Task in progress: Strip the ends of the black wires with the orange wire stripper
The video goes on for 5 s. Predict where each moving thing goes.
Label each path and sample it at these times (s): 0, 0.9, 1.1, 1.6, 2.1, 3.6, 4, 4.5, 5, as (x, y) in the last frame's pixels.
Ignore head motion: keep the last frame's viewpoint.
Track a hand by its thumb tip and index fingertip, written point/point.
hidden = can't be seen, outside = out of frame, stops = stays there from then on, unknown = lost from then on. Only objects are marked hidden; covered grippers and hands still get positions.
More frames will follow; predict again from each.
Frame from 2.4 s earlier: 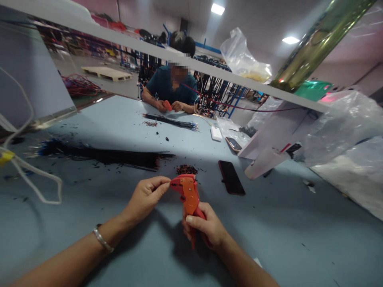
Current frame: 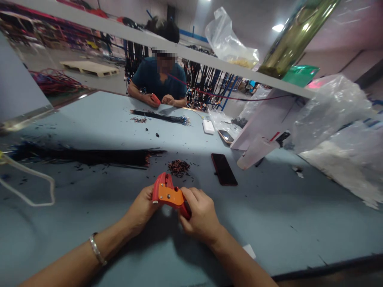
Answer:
orange wire stripper: (172, 197) (173, 194) (175, 192) (209, 173) (212, 175) (197, 181) (179, 185) (178, 198) (180, 198)
left hand: (175, 198)/(174, 197) (174, 193)/(173, 197) (172, 188)/(172, 193) (162, 180)/(161, 182) (159, 180)/(160, 182) (159, 181)/(163, 182) (157, 179)/(162, 179) (157, 180)/(160, 184) (158, 184)/(163, 185)
right hand: (184, 210)/(178, 192) (185, 210)/(182, 204) (185, 206)/(183, 198) (207, 184)/(201, 179) (216, 180)/(206, 178) (207, 196)/(206, 178) (183, 200)/(173, 193) (183, 219)/(168, 205) (184, 219)/(172, 209)

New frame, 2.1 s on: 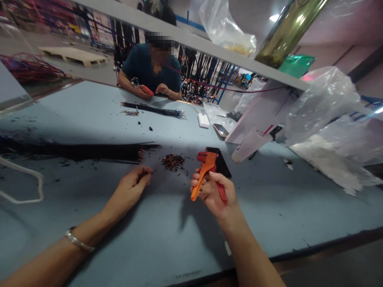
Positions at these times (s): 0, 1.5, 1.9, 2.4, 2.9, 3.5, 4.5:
orange wire stripper: (206, 169) (191, 175) (172, 180) (171, 192) (173, 193) stops
single black wire: (150, 172) (152, 175) (149, 173) (148, 173) (148, 179) (146, 183) (146, 183)
left hand: (151, 175)/(153, 177) (152, 176)/(156, 177) (150, 174)/(155, 174) (150, 175)/(153, 179) (150, 179)/(156, 180) (149, 184)/(155, 184) (149, 183)/(154, 184)
right hand: (210, 173)/(199, 172) (201, 189)/(200, 172) (176, 195)/(167, 187) (176, 213)/(161, 200) (178, 213)/(165, 204) (180, 214)/(167, 212) (177, 214)/(170, 213)

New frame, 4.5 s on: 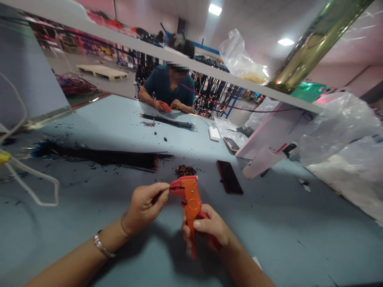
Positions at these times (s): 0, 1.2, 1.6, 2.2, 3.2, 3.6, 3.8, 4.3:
orange wire stripper: (192, 203) (191, 201) (192, 198) (195, 195) (185, 203) (178, 206) (179, 204) (180, 202)
single black wire: (165, 190) (164, 187) (166, 187) (166, 182) (169, 190) hidden hidden hidden
left hand: (168, 190)/(172, 191) (169, 188)/(172, 188) (169, 188)/(171, 191) (166, 183)/(168, 188) (178, 192)/(176, 196) (182, 204)/(178, 203) (183, 203)/(180, 205) (183, 201)/(180, 206)
right hand: (194, 224)/(186, 223) (188, 220)/(189, 224) (190, 218)/(186, 218) (198, 206)/(188, 202) (186, 222)/(183, 205) (189, 221)/(185, 198) (189, 220)/(185, 197) (190, 218)/(186, 206)

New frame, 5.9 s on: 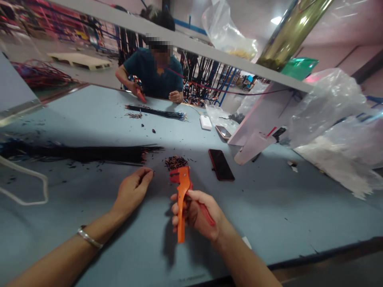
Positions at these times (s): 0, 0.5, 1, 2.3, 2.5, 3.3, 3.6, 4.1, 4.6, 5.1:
orange wire stripper: (184, 192) (196, 183) (183, 200) (189, 175) (182, 185) (184, 188) (192, 194) (191, 194) (191, 198) (197, 192)
single black wire: (150, 171) (149, 170) (151, 174) (151, 174) (150, 172) (152, 175) (152, 175) (153, 175) (154, 177) (166, 192)
left hand: (152, 173)/(154, 177) (150, 173)/(153, 172) (149, 173)/(152, 180) (152, 175)/(154, 179) (152, 174)/(154, 177) (153, 176)/(156, 179) (153, 177)/(156, 180) (154, 177)/(156, 180) (155, 178)/(158, 181) (158, 191)/(159, 198)
right hand: (189, 193)/(176, 200) (198, 182)/(191, 184) (189, 192)/(177, 199) (189, 191)/(179, 180) (176, 209)/(170, 189) (175, 202)/(169, 194) (176, 203)/(171, 192) (173, 204)/(169, 196) (173, 206)/(168, 200) (178, 199)/(174, 195)

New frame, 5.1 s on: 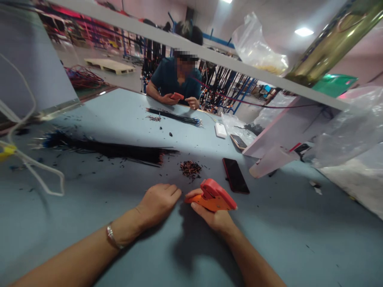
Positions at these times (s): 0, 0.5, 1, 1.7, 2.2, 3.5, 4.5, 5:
orange wire stripper: (212, 199) (213, 193) (221, 185) (221, 180) (220, 183) (217, 185) (217, 186) (222, 180)
single black wire: (180, 195) (176, 187) (174, 182) (162, 169) (156, 166) (157, 166) (174, 174) (169, 175)
left hand: (173, 193)/(173, 199) (173, 188)/(175, 189) (171, 184)/(173, 185) (163, 171)/(165, 173) (157, 166)/(159, 166) (157, 167)/(158, 170) (173, 179)/(175, 182) (169, 177)/(170, 179)
right hand: (193, 204)/(189, 199) (195, 199)/(192, 195) (201, 189)/(201, 186) (201, 181)/(198, 178) (201, 184)/(200, 183) (198, 187)/(197, 186) (198, 188)/(196, 188) (205, 180)/(205, 180)

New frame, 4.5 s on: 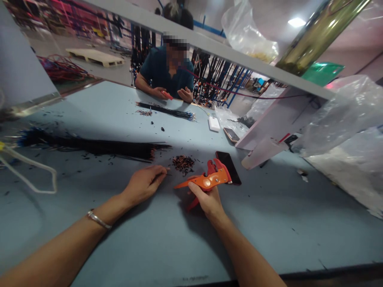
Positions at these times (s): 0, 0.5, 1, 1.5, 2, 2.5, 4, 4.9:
orange wire stripper: (209, 179) (214, 173) (214, 170) (210, 169) (213, 170) (221, 174) (201, 180) (189, 192)
left hand: (164, 174)/(167, 177) (161, 172)/(162, 174) (161, 174)/(162, 176) (161, 174)/(162, 176) (161, 175)/(163, 177) (161, 175)/(163, 177) (164, 177)/(165, 182) (171, 180)/(175, 173)
right hand: (190, 182)/(189, 182) (197, 174)/(197, 174) (196, 171)/(197, 172) (194, 169)/(195, 170) (197, 169)/(198, 170) (201, 175)/(201, 174) (192, 199)/(188, 191) (179, 215)/(175, 210)

